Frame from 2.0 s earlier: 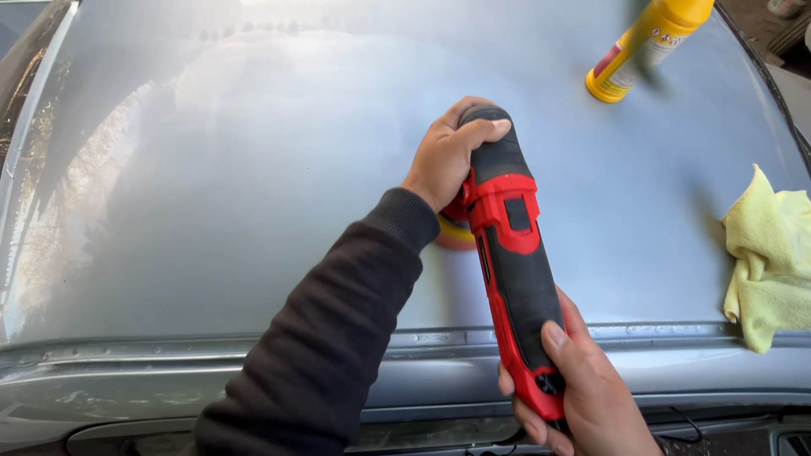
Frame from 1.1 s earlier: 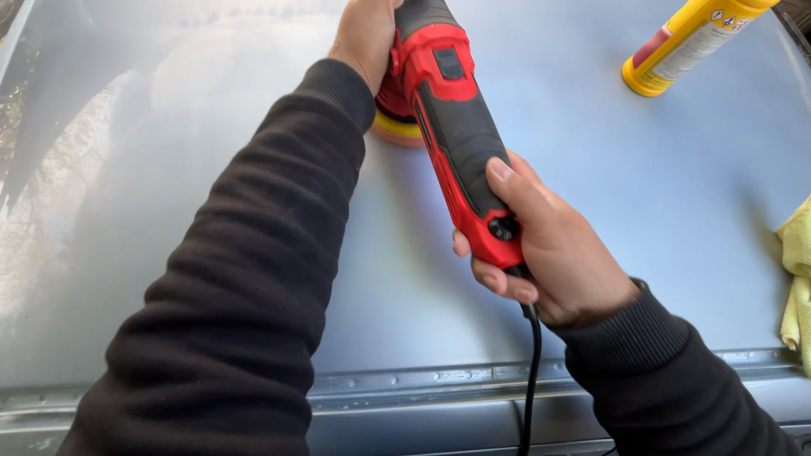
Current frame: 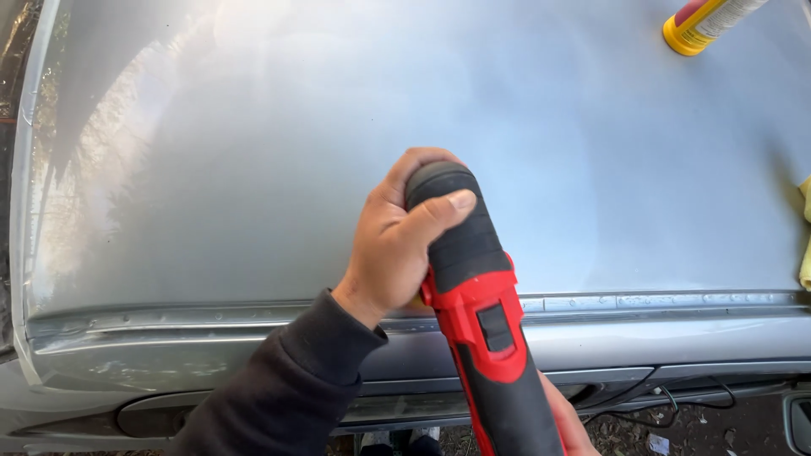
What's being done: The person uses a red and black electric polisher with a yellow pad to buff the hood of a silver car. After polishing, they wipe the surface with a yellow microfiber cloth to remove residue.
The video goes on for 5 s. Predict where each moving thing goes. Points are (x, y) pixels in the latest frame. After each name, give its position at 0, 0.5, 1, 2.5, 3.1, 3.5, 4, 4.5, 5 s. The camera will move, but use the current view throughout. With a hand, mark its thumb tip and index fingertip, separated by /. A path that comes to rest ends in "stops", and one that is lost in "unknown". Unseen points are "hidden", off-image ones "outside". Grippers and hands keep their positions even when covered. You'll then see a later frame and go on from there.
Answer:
red and black electric polisher: (488, 323) (450, 129) outside (335, 302) (308, 24) outside (298, 214) (196, 306) (198, 78)
left hand: (464, 202)/(465, 179) outside outside (248, 160)/(261, 133) outside outside (211, 74)/(225, 60) (101, 181)/(125, 152) outside
right hand: (547, 423)/(539, 352) (486, 205)/(463, 167) (417, 1)/(397, 34) (395, 379)/(384, 359) (314, 68)/(313, 57) (271, 18)/(267, 24) (371, 320)/(364, 260) unknown

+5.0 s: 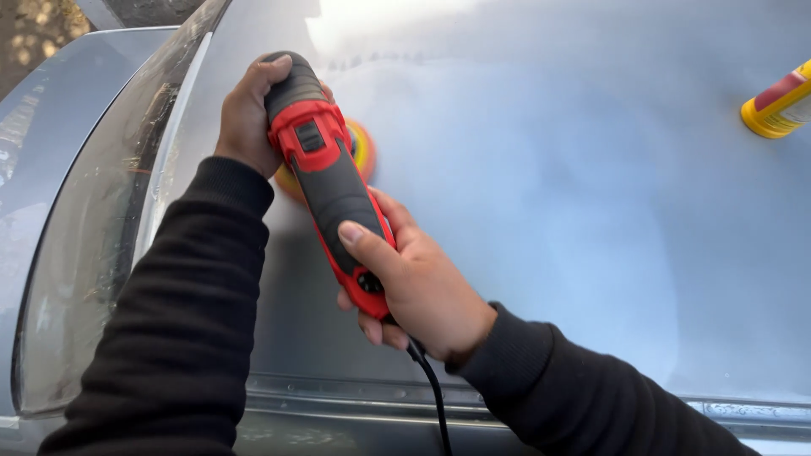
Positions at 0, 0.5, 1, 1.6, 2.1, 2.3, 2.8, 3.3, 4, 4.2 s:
red and black electric polisher: (323, 175) (395, 97) (571, 127) (643, 230) (507, 301) (431, 328) (314, 414) outside (694, 442) (627, 401)
left hand: (281, 64)/(305, 68) outside/(377, 4) (563, 8)/(574, 11) (647, 95)/(645, 95) (489, 155)/(497, 146) (398, 186)/(409, 171) (268, 276)/(292, 250) (447, 314)/(456, 285) (691, 297)/(679, 280) (614, 257)/(611, 244)
right hand: (351, 229)/(349, 195) (419, 127)/(409, 123) (595, 209)/(592, 143) (706, 377)/(669, 260) outside/(535, 323) outside/(468, 353) outside/(375, 416) outside outside outside/(656, 410)

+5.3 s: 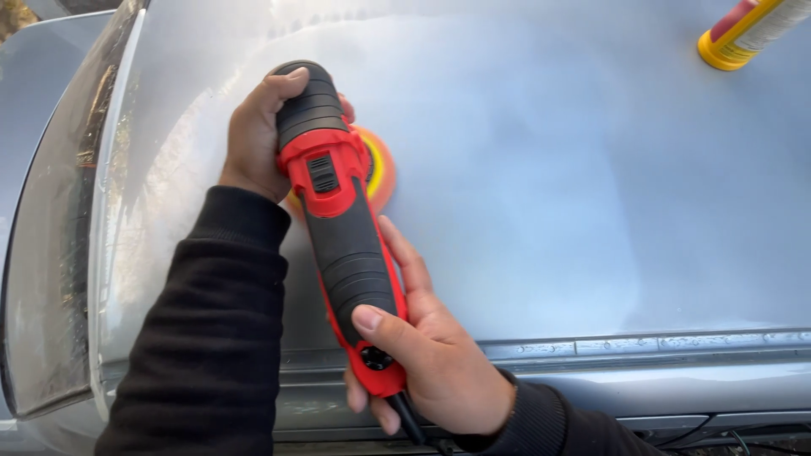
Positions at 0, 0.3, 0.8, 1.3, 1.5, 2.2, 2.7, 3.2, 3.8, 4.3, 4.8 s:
red and black electric polisher: (335, 215) (490, 188) (618, 111) (376, 111) (290, 104) (377, 23) (545, 11) (646, 82) (686, 234) (692, 385) (623, 443)
left hand: (294, 75)/(321, 79) (464, 47)/(477, 48) outside outside outside outside outside outside (667, 73)/(663, 73) (661, 222)/(658, 213) (574, 283)/(573, 268)
right hand: (366, 313)/(378, 222) (533, 278)/(520, 202) (684, 158)/(625, 124) (415, 154)/(407, 110) (323, 145)/(328, 101) (412, 82)/(424, 45) (604, 70)/(587, 34) (727, 174)/(690, 126) (780, 383)/(741, 290) outside/(714, 426) outside

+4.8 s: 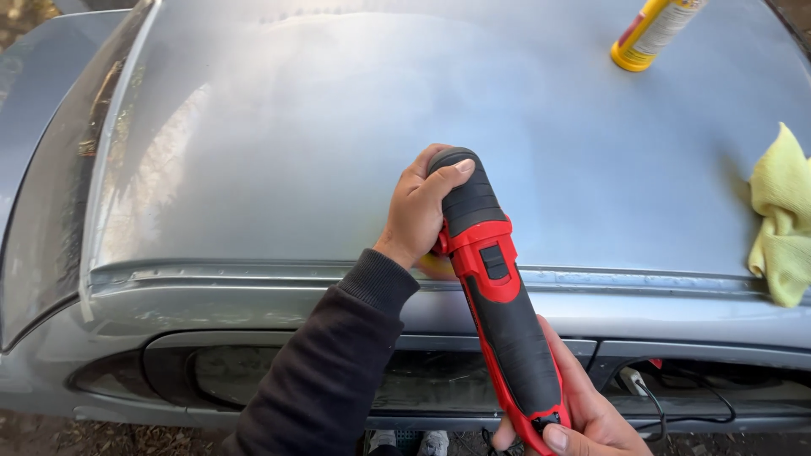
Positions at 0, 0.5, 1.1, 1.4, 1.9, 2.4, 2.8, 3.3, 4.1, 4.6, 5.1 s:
red and black electric polisher: (497, 289) (385, 267) (213, 255) (314, 223) (532, 235) (479, 199) (300, 178) (269, 124) (536, 132) (417, 74) (261, 59)
left hand: (463, 164)/(469, 163) (336, 148)/(348, 147) (157, 152)/(194, 150) (282, 112)/(305, 114) (520, 109)/(527, 115) (449, 77)/(459, 82) (267, 67)/(290, 72) (242, 25)/(274, 43) (536, 24)/(545, 31) outside outside
right hand: (543, 428)/(531, 326) (432, 393)/(429, 294) (263, 382)/(284, 290) (340, 349)/(363, 269) (558, 368)/(559, 288) (509, 323)/(528, 262) (323, 291)/(350, 219) (279, 215)/(312, 162) (539, 209)/(550, 170) (431, 127)/(436, 92) (276, 96)/(298, 75)

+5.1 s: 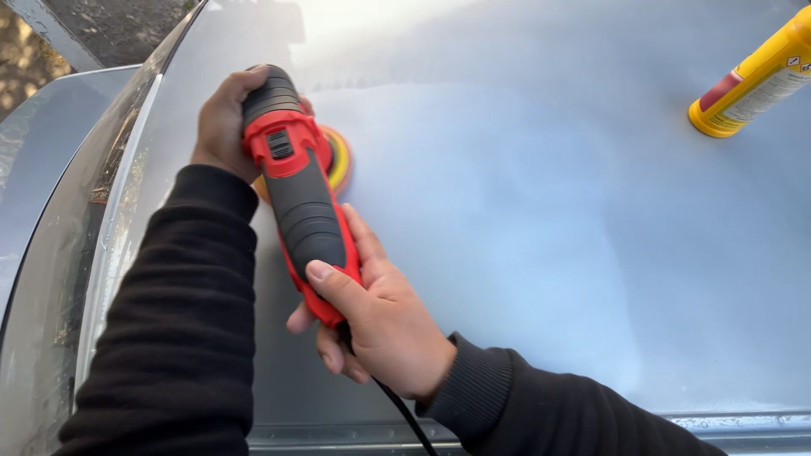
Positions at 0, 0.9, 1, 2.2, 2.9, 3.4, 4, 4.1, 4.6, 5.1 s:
red and black electric polisher: (294, 180) (476, 93) (526, 96) outside outside outside (312, 441) (360, 429) (571, 371) (336, 339)
left hand: (257, 66)/(280, 77) outside outside (643, 292)/(640, 280) (420, 390)/(430, 364) (132, 367)/(189, 345) (261, 281)/(300, 274) (314, 273)/(345, 263) (540, 217)/(547, 205) (283, 190)/(316, 186)
right hand: (325, 262)/(343, 201) (532, 160)/(512, 123) (593, 167)/(567, 130) outside outside outside outside outside/(416, 455) outside/(589, 414) outside/(386, 365)

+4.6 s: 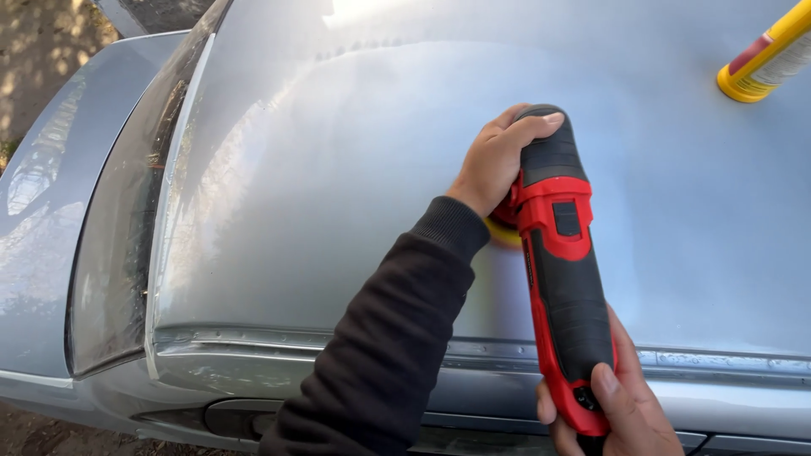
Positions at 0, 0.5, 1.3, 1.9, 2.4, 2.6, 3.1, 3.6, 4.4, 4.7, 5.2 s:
red and black electric polisher: (561, 256) (365, 205) (332, 155) (574, 150) (443, 88) (356, 86) (329, 50) (477, 47) (656, 198) (596, 277) (409, 350)
left hand: (546, 117)/(555, 117) (330, 81)/(356, 88) (306, 43)/(332, 59) (570, 22)/(582, 30) outside outside outside outside (657, 55)/(664, 59) (583, 137)/(590, 136) (372, 216)/(390, 211)
right hand: (587, 364)/(576, 303) (398, 288)/(404, 231) (355, 225)/(372, 185) (606, 221)/(586, 184) (477, 138)/(465, 114) (381, 127)/(380, 102) (338, 111)/(370, 74) (507, 114)/(514, 75) (682, 318)/(688, 255) (620, 422)/(635, 343) outside/(453, 374)

